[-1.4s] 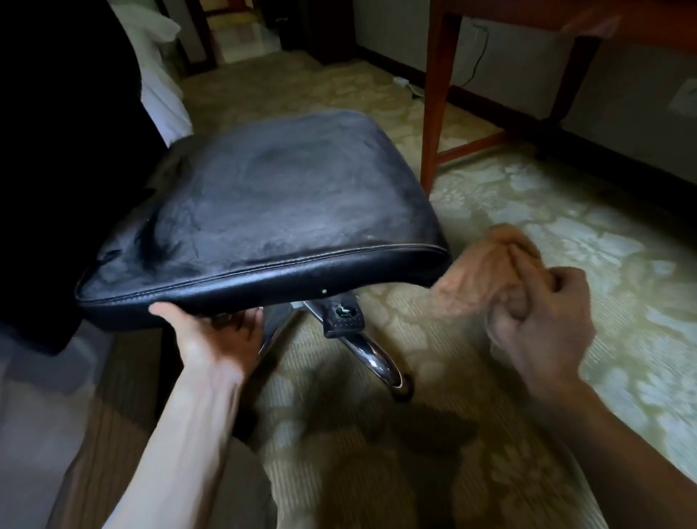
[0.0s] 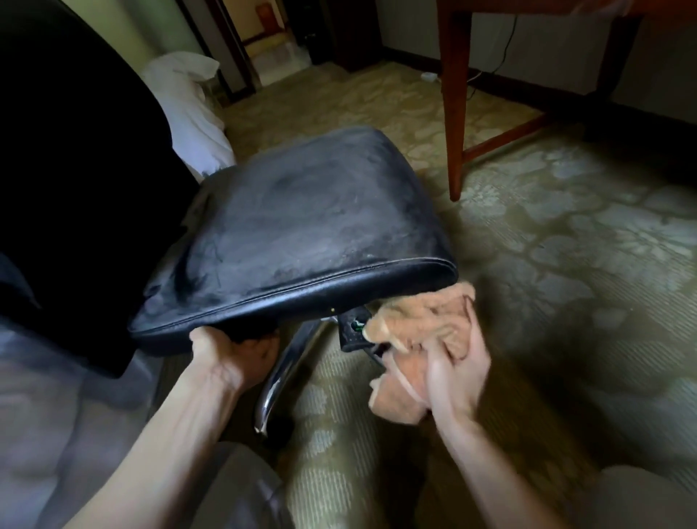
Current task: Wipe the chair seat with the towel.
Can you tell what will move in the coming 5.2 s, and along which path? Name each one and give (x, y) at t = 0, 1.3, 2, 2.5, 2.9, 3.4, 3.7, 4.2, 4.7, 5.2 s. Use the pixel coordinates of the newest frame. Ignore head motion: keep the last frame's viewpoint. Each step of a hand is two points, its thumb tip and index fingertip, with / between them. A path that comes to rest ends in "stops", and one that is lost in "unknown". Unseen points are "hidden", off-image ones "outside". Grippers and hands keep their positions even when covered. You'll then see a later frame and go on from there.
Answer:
orange towel: (416, 344) (209, 279) (160, 331) (179, 324) (162, 352) (160, 323) (166, 294) (177, 323) (164, 322) (160, 268)
left hand: (223, 325)/(252, 317) (227, 340)/(243, 331) (222, 345)/(202, 344) (198, 375)/(188, 367) (191, 370)/(201, 353) (169, 341)/(191, 325) (164, 320)/(190, 339) (191, 365)/(205, 381) (137, 344)/(171, 363) (96, 353)/(89, 330)
right hand: (421, 343)/(461, 303) (242, 308)/(200, 241) (160, 301)/(123, 302) (168, 294)/(138, 313) (179, 336)/(147, 351) (158, 341)/(133, 304) (161, 290)/(133, 270) (136, 331)/(136, 322) (121, 338)/(96, 323) (110, 269)/(114, 253)

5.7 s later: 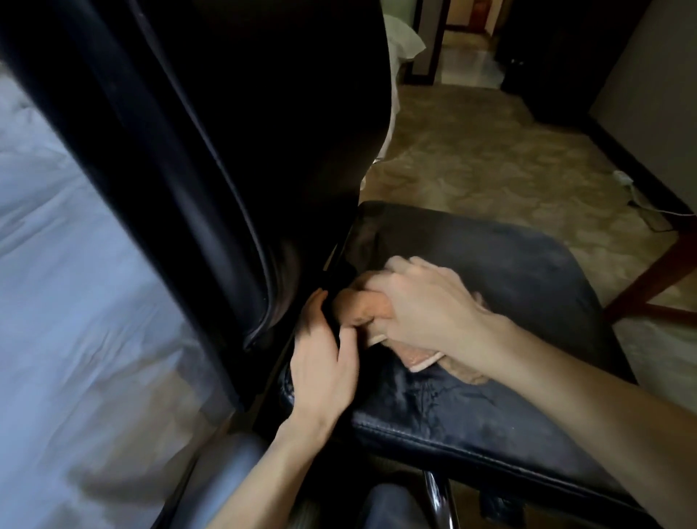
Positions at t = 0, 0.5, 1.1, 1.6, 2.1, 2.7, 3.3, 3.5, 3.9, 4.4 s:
orange towel: (397, 333) (391, 267) (406, 239) (379, 233) (417, 196) (420, 237) (398, 257) (416, 294) (406, 278) (398, 294)
left hand: (344, 322)/(323, 294) (360, 318)/(342, 304) (359, 290)/(345, 278) (356, 291)/(346, 282) (357, 291)/(348, 280) (352, 285)/(331, 253) (336, 289)/(330, 245) (332, 278)/(329, 247) (319, 306)/(327, 291) (318, 306)/(326, 299)
right hand: (364, 321)/(354, 283) (370, 247)/(373, 228) (379, 227)/(388, 213) (374, 236)/(366, 222) (393, 195)/(394, 184) (398, 229)/(394, 225) (379, 258)/(367, 258) (395, 289)/(365, 290) (392, 291)/(362, 271) (397, 294)/(365, 270)

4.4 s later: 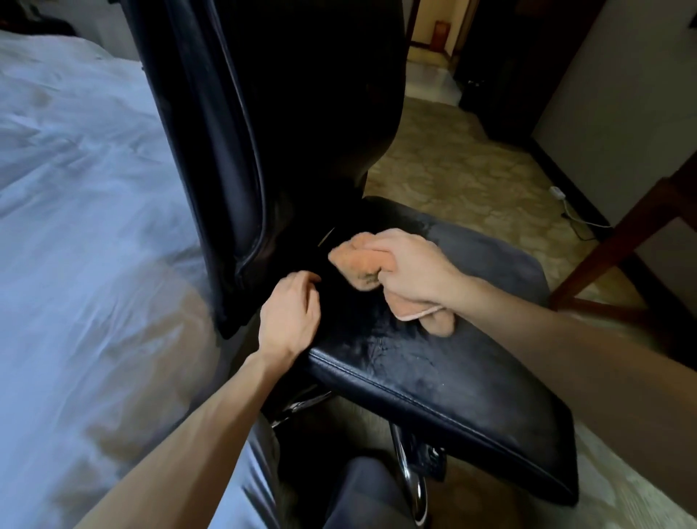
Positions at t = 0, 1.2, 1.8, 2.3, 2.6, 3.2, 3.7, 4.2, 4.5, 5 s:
orange towel: (383, 278) (436, 399) (436, 397) (555, 489) (635, 500) (540, 422) (471, 341) (494, 368) (554, 411) (578, 490)
left hand: (308, 289)/(314, 284) (313, 286)/(308, 300) (332, 320)/(326, 302) (332, 322)/(320, 307) (339, 332)/(328, 312) (332, 331)/(335, 308) (341, 342)/(334, 311) (338, 337)/(328, 304) stops
right hand: (382, 277)/(354, 256) (467, 422)/(417, 410) (447, 425)/(400, 404) outside/(540, 492) (639, 520)/(626, 473) (558, 450)/(510, 410) (466, 359)/(453, 309) (471, 378)/(444, 346) (567, 455)/(539, 411) (595, 437)/(571, 435)

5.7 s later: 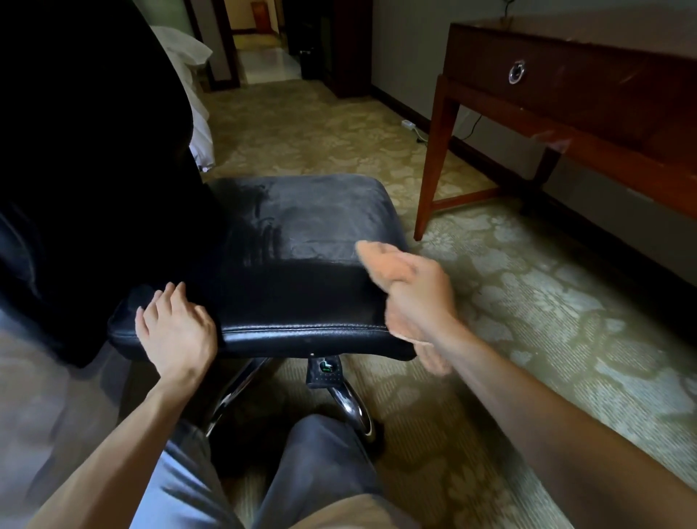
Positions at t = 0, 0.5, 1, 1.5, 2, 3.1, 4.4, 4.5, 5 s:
orange towel: (397, 297) (286, 288) (317, 279) (263, 270) (340, 244) (380, 237) (372, 255) (348, 255) (300, 235)
left hand: (192, 310)/(176, 292) (193, 311)/(179, 298) (202, 277)/(178, 265) (202, 277)/(183, 261) (199, 275)/(185, 261) (314, 238)/(309, 247) (291, 229)/(294, 246) (249, 229)/(253, 246) (198, 262)/(193, 257)
right hand: (385, 274)/(374, 255) (238, 304)/(226, 283) (275, 295)/(281, 280) (208, 275)/(216, 259) (299, 245)/(311, 232) (365, 232)/(368, 224) (317, 259)/(324, 245) (299, 265)/(298, 250) (261, 245)/(257, 230)

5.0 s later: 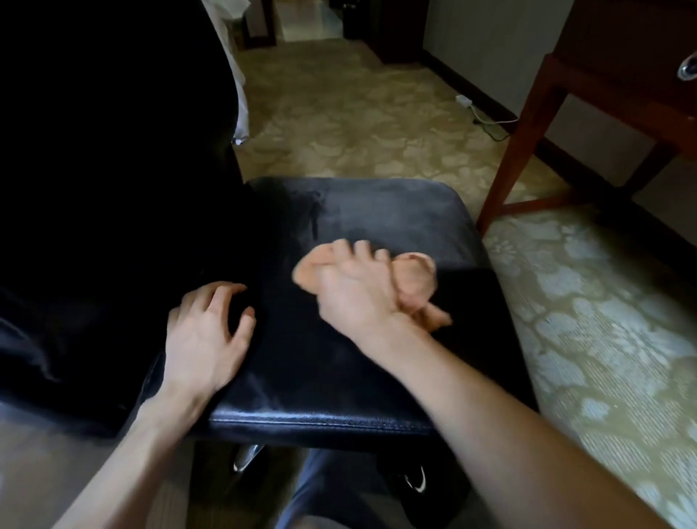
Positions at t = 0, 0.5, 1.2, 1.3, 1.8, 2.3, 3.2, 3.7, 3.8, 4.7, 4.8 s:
orange towel: (376, 280) (353, 278) (515, 286) (468, 277) (509, 313) (525, 320) (348, 253) (452, 238) (363, 239) (484, 257) (490, 260)
left hand: (248, 311)/(239, 297) (248, 315)/(239, 302) (260, 302)/(246, 288) (334, 298)/(324, 274) (399, 292)/(389, 274) (410, 294)/(392, 282) (274, 275)/(253, 258) (275, 269)/(256, 264) (274, 271)/(254, 265) (286, 268)/(255, 256) (292, 271)/(256, 257)
right hand: (326, 292)/(320, 268) (287, 285)/(282, 256) (471, 267)/(473, 247) (430, 266)/(426, 246) (506, 275)/(499, 278) (508, 276)/(503, 272) (276, 262)/(274, 243) (393, 236)/(395, 207) (307, 244)/(305, 214) (472, 212)/(471, 233) (478, 219)/(478, 242)

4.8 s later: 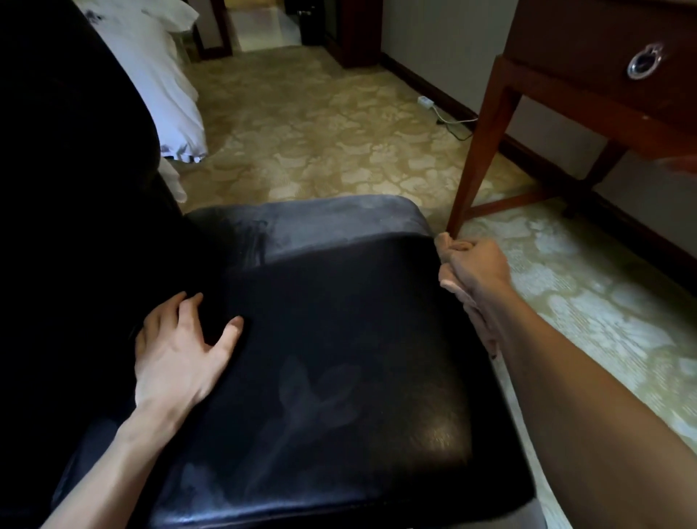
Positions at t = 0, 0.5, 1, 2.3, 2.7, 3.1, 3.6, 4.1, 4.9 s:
orange towel: (457, 281) (482, 316) (423, 265) (301, 257) (438, 259) (424, 241) (469, 281) (424, 220) (433, 216)
left hand: (236, 320)/(198, 303) (242, 318)/(198, 307) (244, 318)/(199, 307) (230, 318)/(200, 303) (229, 313)/(200, 300) (366, 275)/(347, 244) (373, 274)/(353, 243) (370, 282)/(355, 255) (241, 274)/(215, 257)
right hand: (441, 238)/(443, 262) (456, 284)/(450, 293) (349, 255)/(359, 234) (230, 257)/(232, 238) (431, 231)/(429, 235) (397, 223)/(399, 215) (463, 257)/(459, 267) (399, 183)/(398, 185) (368, 218)/(375, 207)

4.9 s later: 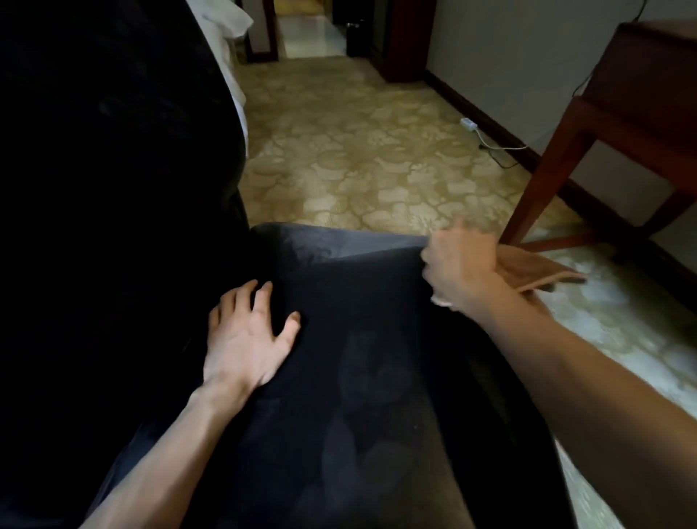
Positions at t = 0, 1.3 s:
orange towel: (503, 270) (400, 253)
left hand: (295, 312)/(265, 287) (280, 310)/(265, 286)
right hand: (430, 262)/(437, 250) (338, 243)/(346, 233)

